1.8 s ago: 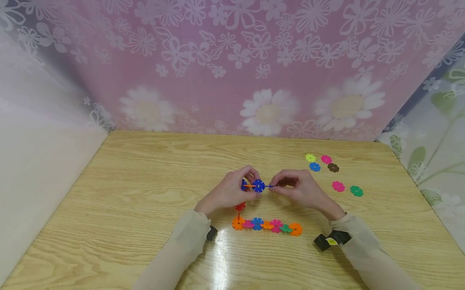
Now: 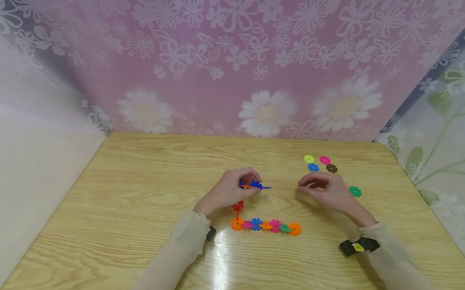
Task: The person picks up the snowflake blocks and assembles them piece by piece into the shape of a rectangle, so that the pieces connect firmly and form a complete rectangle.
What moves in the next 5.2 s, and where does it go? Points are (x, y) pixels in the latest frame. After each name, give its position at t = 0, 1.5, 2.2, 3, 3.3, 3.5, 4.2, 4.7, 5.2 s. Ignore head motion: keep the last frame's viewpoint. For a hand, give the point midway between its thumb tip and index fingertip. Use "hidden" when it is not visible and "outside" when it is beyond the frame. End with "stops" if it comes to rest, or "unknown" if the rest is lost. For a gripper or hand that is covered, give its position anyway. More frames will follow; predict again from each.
pink snowflake block: (337, 187) (337, 187) (337, 187) (337, 186) (331, 186) (327, 186) (310, 184) (300, 185) (290, 186)
right hand: (303, 187) (348, 188) (342, 187) (342, 186) (337, 184) (333, 184) (317, 182) (307, 183) (298, 184)

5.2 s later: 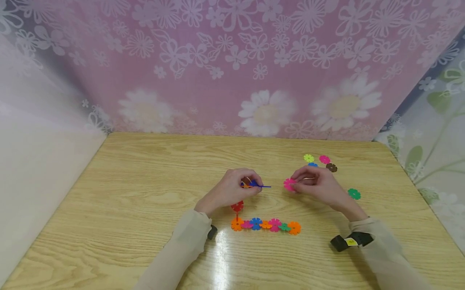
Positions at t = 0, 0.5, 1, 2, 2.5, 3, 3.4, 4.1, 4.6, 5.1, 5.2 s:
pink snowflake block: (290, 184) (281, 186) (277, 186) (276, 187) (276, 186) (276, 187) (276, 186) (272, 186) (271, 184) (274, 188) (275, 187)
right hand: (297, 183) (289, 183) (284, 184) (283, 184) (284, 183) (284, 183) (283, 183) (278, 183) (287, 181) (318, 183) (324, 183)

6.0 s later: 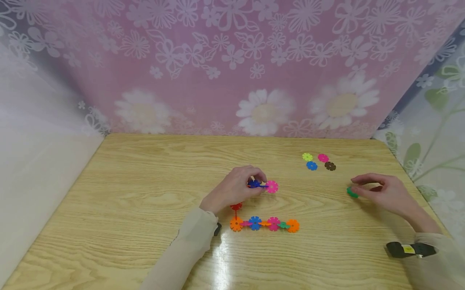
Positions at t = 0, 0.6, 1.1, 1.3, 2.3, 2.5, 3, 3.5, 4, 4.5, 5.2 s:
green snowflake block: (352, 192) (352, 192) (353, 192) (354, 192) (317, 185) (309, 185) (293, 185) (282, 186) (281, 186) (279, 186) (272, 186)
right hand: (356, 185) (361, 190) (357, 193) (358, 193) (324, 186) (317, 185) (302, 187) (291, 187) (289, 187) (285, 188) (279, 187)

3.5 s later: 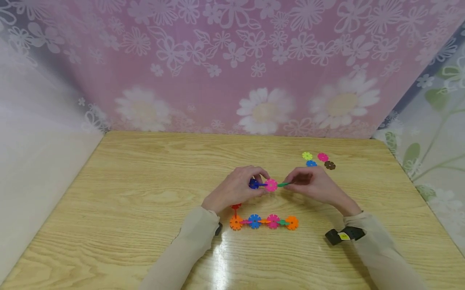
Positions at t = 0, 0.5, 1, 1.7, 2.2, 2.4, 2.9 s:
pink snowflake block: (271, 185) (271, 186) (269, 187) (265, 186) (263, 184) (262, 183) (259, 181)
green snowflake block: (283, 184) (281, 184) (279, 184) (272, 184) stops
right hand: (291, 186) (289, 185) (285, 186) (279, 186) (286, 182) (300, 174) (320, 166)

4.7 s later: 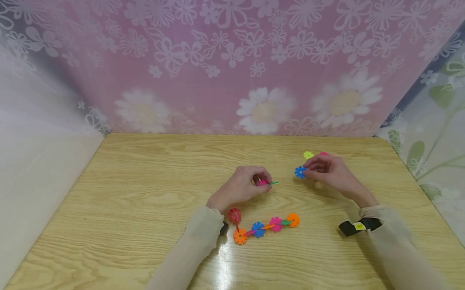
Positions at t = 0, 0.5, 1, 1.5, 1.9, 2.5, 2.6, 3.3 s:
multicolored snowflake block assembly: (251, 219) (251, 220) (252, 219) (251, 221) (247, 224) (244, 224) (243, 224) (239, 223)
dark blue snowflake block: hidden hidden hidden hidden (245, 199) (236, 198) (233, 197) (224, 198)
pink snowflake block: (262, 183) (262, 183) (263, 184) (261, 185) (252, 194) (241, 191) (238, 190) (227, 190)
green snowflake block: (273, 183) (273, 183) (273, 183) (269, 183) (259, 189) (247, 183) (242, 181) (229, 180)
light blue snowflake block: (301, 172) (288, 177) (282, 180) (277, 180) (266, 184) (251, 176) (246, 174) (229, 172)
left hand: (276, 188) (276, 187) (276, 187) (273, 187) (265, 181) (254, 175) (249, 173) (233, 172)
right hand: (309, 170) (298, 174) (292, 177) (285, 177) (275, 181) (292, 179) (299, 178) (335, 170)

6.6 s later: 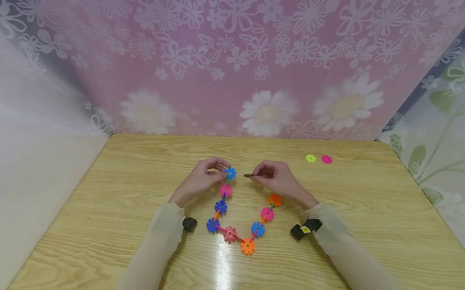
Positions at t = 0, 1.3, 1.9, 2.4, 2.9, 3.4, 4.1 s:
brown snowflake block: (249, 176) (242, 173) (242, 175) (241, 176) (241, 175) (238, 178) (234, 178)
left hand: (234, 172) (234, 171) (235, 172) (235, 174) (238, 173) (241, 180) (237, 180)
right hand: (257, 177) (248, 176) (247, 178) (246, 178) (247, 178) (255, 178) (310, 163)

